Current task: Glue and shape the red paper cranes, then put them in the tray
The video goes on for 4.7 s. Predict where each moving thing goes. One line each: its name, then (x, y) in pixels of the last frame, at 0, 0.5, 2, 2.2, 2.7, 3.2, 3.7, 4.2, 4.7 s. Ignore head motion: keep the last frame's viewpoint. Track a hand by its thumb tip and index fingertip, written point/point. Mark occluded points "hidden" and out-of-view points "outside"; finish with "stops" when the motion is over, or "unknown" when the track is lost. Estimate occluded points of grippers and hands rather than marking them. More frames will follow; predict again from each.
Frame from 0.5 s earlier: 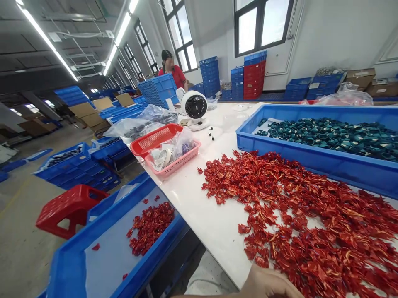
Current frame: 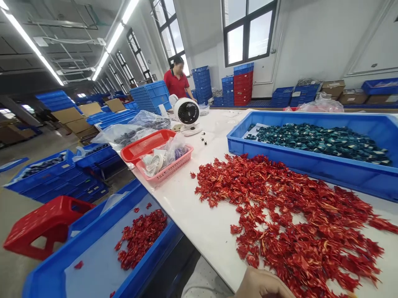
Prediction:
red paper crane: hidden (283, 296) (289, 297) (291, 296) (290, 294) (289, 293) (288, 294) (290, 297) (291, 294)
left hand: outside (294, 289)/(282, 292) (298, 290)/(286, 291) (302, 297)/(288, 296) (298, 297)/outside outside (297, 292)/(285, 297) outside outside

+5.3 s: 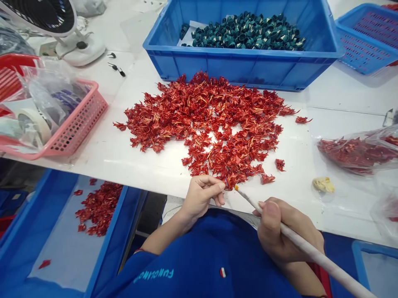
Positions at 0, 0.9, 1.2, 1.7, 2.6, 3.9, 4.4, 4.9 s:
white-wrapped glue brush: (298, 240) (292, 246) (287, 242) (303, 218) (315, 199) (315, 202) stops
red paper crane: (226, 187) (226, 189) (227, 190) (223, 187) (214, 178) hidden hidden hidden
red paper crane: (267, 179) (267, 179) (267, 179) (267, 179) (267, 179) (239, 191) (238, 189) (236, 192)
left hand: (231, 183)/(223, 190) (231, 185)/(224, 191) (234, 190)/(226, 193) (227, 182)/(221, 187) (214, 179)/(206, 172) (236, 190)/(229, 196) (235, 189)/(228, 195) (232, 192)/(227, 196)
right hand: (266, 200)/(262, 219) (260, 205)/(255, 225) (254, 198)/(251, 218) unknown

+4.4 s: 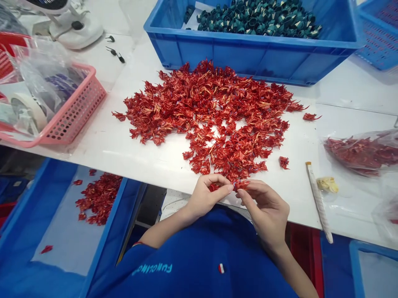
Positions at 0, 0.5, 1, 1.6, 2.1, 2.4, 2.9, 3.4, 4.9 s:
white-wrapped glue brush: (319, 202) (319, 202) (319, 202) (321, 193) (295, 211) (333, 228) (288, 236) (283, 237) (298, 237)
red paper crane: (241, 185) (239, 188) (245, 188) (229, 186) (226, 184) (225, 185) (228, 182) stops
left hand: (238, 185)/(230, 191) (235, 188)/(229, 193) (236, 191)/(237, 193) (231, 182)/(229, 184) (231, 178)/(227, 181) (231, 179)/(226, 182) (229, 181)/(226, 185) (229, 182)/(227, 188) (231, 180)/(224, 186)
right hand: (239, 191)/(242, 187) (237, 194)/(240, 193) (241, 194)/(260, 195) (317, 188)/(321, 189) (296, 197)/(297, 189) (308, 210)/(287, 191) (248, 197)/(256, 209) (246, 195)/(252, 209) (263, 202)/(270, 204)

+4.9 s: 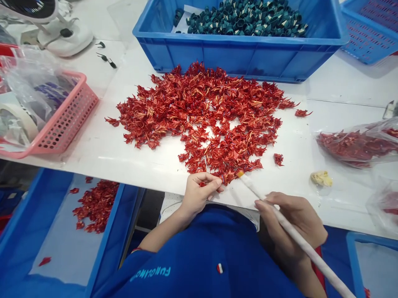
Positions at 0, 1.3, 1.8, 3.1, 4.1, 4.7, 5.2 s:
white-wrapped glue brush: (292, 233) (286, 191) (286, 191) (286, 191) (286, 191) (286, 191) (301, 205)
red paper crane: (223, 181) (220, 193) hidden hidden hidden hidden hidden
red paper crane: (279, 159) (280, 158) (249, 196) (238, 200) (244, 214) (238, 191) (237, 188)
left hand: (226, 180)/(220, 186) (226, 184)/(220, 186) (248, 196)/(240, 193) (230, 199)/(232, 202) (228, 214)/(230, 222) (234, 197)/(231, 202) (234, 190)/(229, 196)
right hand: (258, 200)/(265, 202) (279, 161)/(274, 155) (250, 190)/(240, 183) (242, 203)/(235, 204) unknown

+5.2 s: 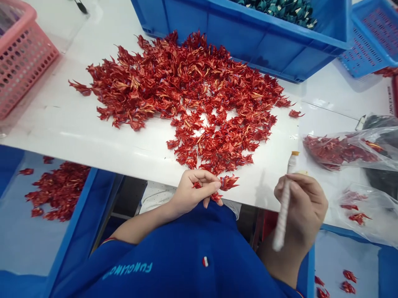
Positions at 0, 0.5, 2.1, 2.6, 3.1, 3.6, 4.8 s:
white-wrapped glue brush: (285, 201) (299, 233) hidden (282, 180) (282, 191) stops
red paper crane: (228, 182) (226, 179) (218, 176) (199, 174) hidden hidden hidden
red paper crane: hidden hidden hidden hidden (259, 163) (235, 178) (225, 190)
left hand: (226, 184)/(219, 189) (230, 183)/(219, 188) (217, 178)/(209, 180) (195, 169)/(197, 162) (209, 177)/(205, 180) (235, 184)/(228, 188) (217, 193)/(217, 197)
right hand: (290, 180)/(285, 177) (282, 215)/(250, 210) unknown

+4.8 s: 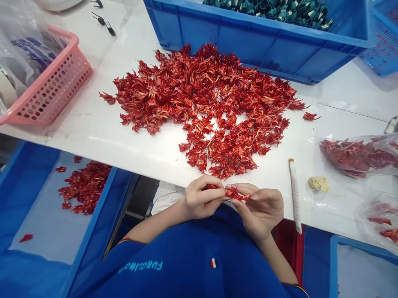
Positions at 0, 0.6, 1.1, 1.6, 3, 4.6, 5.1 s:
white-wrapped glue brush: (295, 195) (295, 195) (295, 195) (295, 195) (295, 195) (300, 232) (291, 232)
red paper crane: (235, 193) (61, 189) hidden hidden hidden hidden hidden
red paper crane: hidden hidden (246, 166) (230, 177) stops
left hand: (227, 195)/(227, 200) (85, 171)/(63, 187) (123, 154)/(120, 158) (229, 180)/(220, 181) (232, 176)/(224, 184) (234, 183)/(225, 185) (235, 184)/(226, 187)
right hand: (233, 199)/(250, 199) (239, 156)/(238, 146) (252, 164)/(250, 161) (244, 167)/(229, 178) (269, 171)/(270, 173) (268, 198)/(252, 202) (257, 195)/(244, 204)

